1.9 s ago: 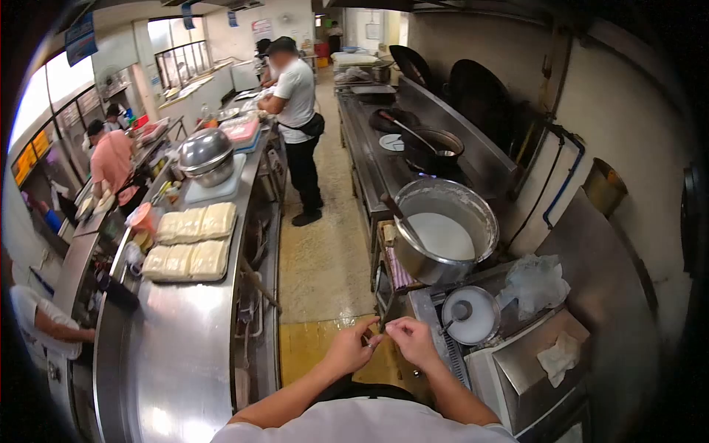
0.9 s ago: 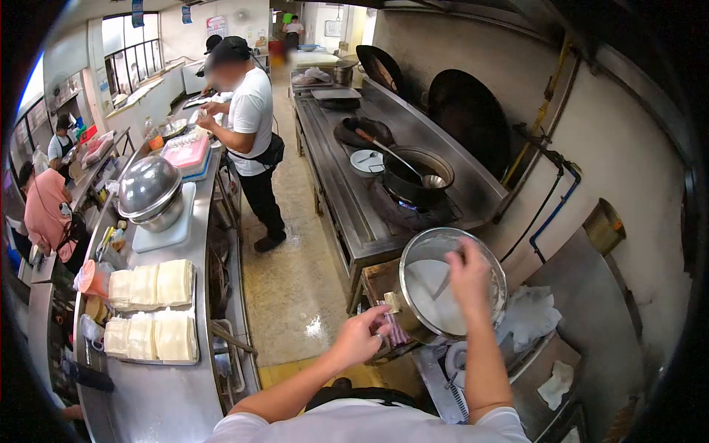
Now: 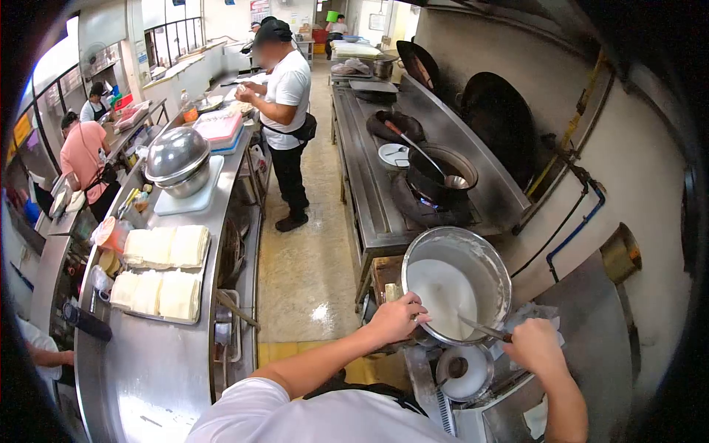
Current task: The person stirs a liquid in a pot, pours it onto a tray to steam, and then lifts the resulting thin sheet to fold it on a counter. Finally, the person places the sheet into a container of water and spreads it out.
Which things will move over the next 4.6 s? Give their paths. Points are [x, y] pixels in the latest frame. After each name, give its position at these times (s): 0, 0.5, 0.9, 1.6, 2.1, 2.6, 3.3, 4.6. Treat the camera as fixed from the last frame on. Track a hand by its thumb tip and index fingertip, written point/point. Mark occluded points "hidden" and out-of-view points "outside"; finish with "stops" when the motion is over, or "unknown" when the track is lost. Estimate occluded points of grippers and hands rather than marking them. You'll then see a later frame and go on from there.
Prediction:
long-handled metal ladle: [479, 327] [462, 308] [475, 323] [467, 307] [466, 332] [469, 309] [463, 301] [458, 330]
right hand: [508, 348]/[520, 346] [483, 352]/[487, 337] [506, 353]/[512, 347] [487, 353]/[491, 340] [503, 355]/[507, 352] [492, 354]/[495, 341] [484, 354]/[489, 340] [495, 357]/[498, 349]

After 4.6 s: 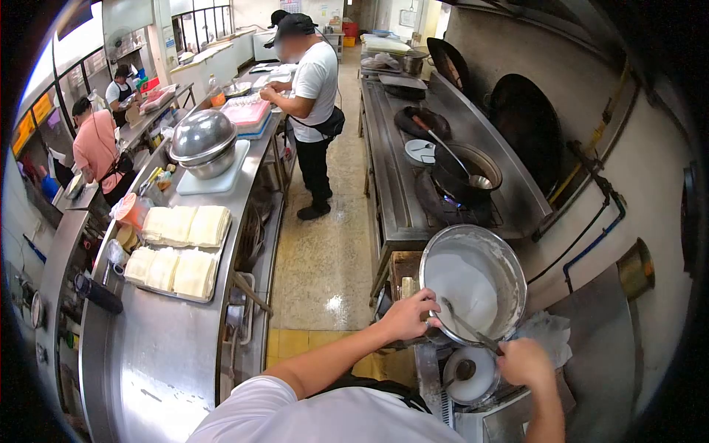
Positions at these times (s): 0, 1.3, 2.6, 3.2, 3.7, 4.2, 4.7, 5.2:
long-handled metal ladle: [471, 330] [495, 325] [489, 309] [482, 326] [466, 337] stops
steel steamer lid: [514, 423] [514, 423] [514, 423] [514, 423] [514, 423] [521, 428] [527, 424] [557, 415]
small white towel: [552, 418] [552, 418] [552, 418] [552, 418] [552, 418] outside [593, 442] hidden
left hand: [439, 325]/[437, 311] [440, 325]/[439, 311] [441, 323]/[440, 310] [442, 323]/[445, 310] [474, 439]/[477, 436] outside outside outside
right hand: [504, 361]/[508, 353] [513, 358]/[515, 357] [473, 384]/[490, 371] [488, 351]/[502, 340] [515, 440]/[526, 435] [552, 431]/[551, 433] [554, 430]/[554, 432] [565, 440]/[570, 441]

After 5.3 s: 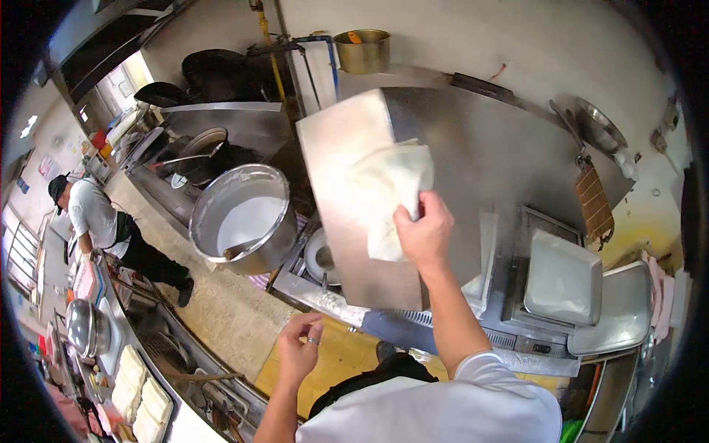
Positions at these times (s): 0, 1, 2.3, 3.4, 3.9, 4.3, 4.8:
steel steamer lid: [382, 202] [177, 424] outside outside stops
small white towel: [390, 197] [167, 441] outside stops
left hand: [318, 326]/[317, 319] outside outside [280, 440]/[278, 433] [401, 408]/[396, 402] [460, 369]/[454, 365] [457, 270]/[454, 267]
right hand: [400, 210]/[413, 202] [164, 440]/[158, 434] outside [288, 441]/[290, 434] [416, 404]/[416, 398] [492, 345]/[495, 333] [525, 290]/[531, 294]

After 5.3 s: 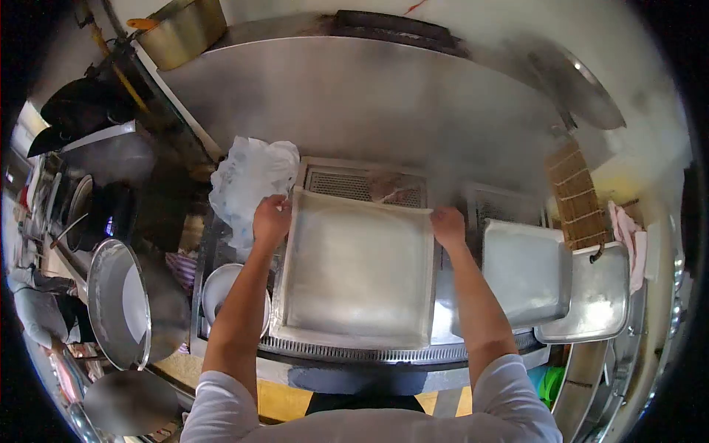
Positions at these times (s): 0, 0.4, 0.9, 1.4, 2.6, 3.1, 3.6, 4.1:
white steaming cloth with rice sheet: [357, 269] [358, 269] [353, 282] [341, 439] outside hidden outside outside
left hand: [286, 202]/[284, 200] [296, 188]/[294, 188] [254, 231]/[249, 231] outside unknown
right hand: [434, 217]/[436, 214] [433, 210]/[434, 211] [462, 245]/[464, 243] outside unknown

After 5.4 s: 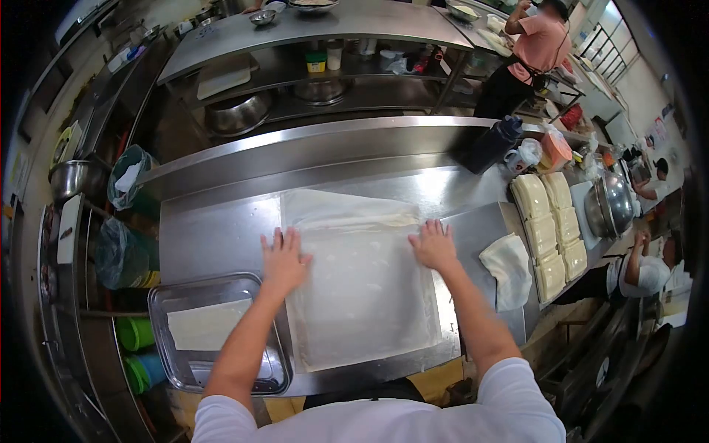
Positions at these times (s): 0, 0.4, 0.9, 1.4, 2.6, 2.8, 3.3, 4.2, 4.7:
white steaming cloth with rice sheet: [360, 281] [359, 282] [362, 295] [359, 301] [347, 298] [346, 301] [366, 323] [389, 358] [389, 358]
left hand: [310, 256]/[296, 233] [290, 219]/[281, 209] [285, 287]/[283, 278] [302, 300]/[300, 286] [302, 293]/[300, 287] [301, 284]/[297, 281] [309, 357]/[304, 354] [407, 413]/[414, 404] outside
right hand: [411, 237]/[426, 221] [407, 209]/[407, 203] [429, 269]/[427, 262] [395, 229]/[407, 201] [296, 240]/[310, 204] [328, 289]/[326, 251] [425, 329]/[422, 320] [426, 409]/[439, 396] outside

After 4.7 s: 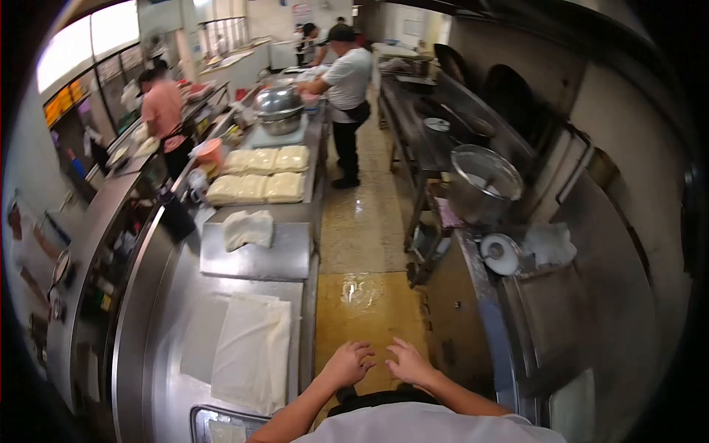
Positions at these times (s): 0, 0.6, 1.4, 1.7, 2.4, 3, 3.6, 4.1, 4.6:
wet white steaming cloth: hidden [590, 415] [587, 416] [592, 419] [574, 420] [618, 416] [648, 354] [617, 270] [611, 246]
left hand: [374, 363]/[373, 354] [511, 412]/[511, 406] [554, 406]/[553, 404] [572, 402]/[573, 401] [577, 390]/[576, 387] [616, 364]/[619, 362] [652, 277]/[650, 278] [608, 197]/[608, 198] [593, 181]/[592, 182]
right hand: [386, 362]/[389, 348] [531, 408]/[534, 400] outside outside [580, 433]/[580, 433] unknown

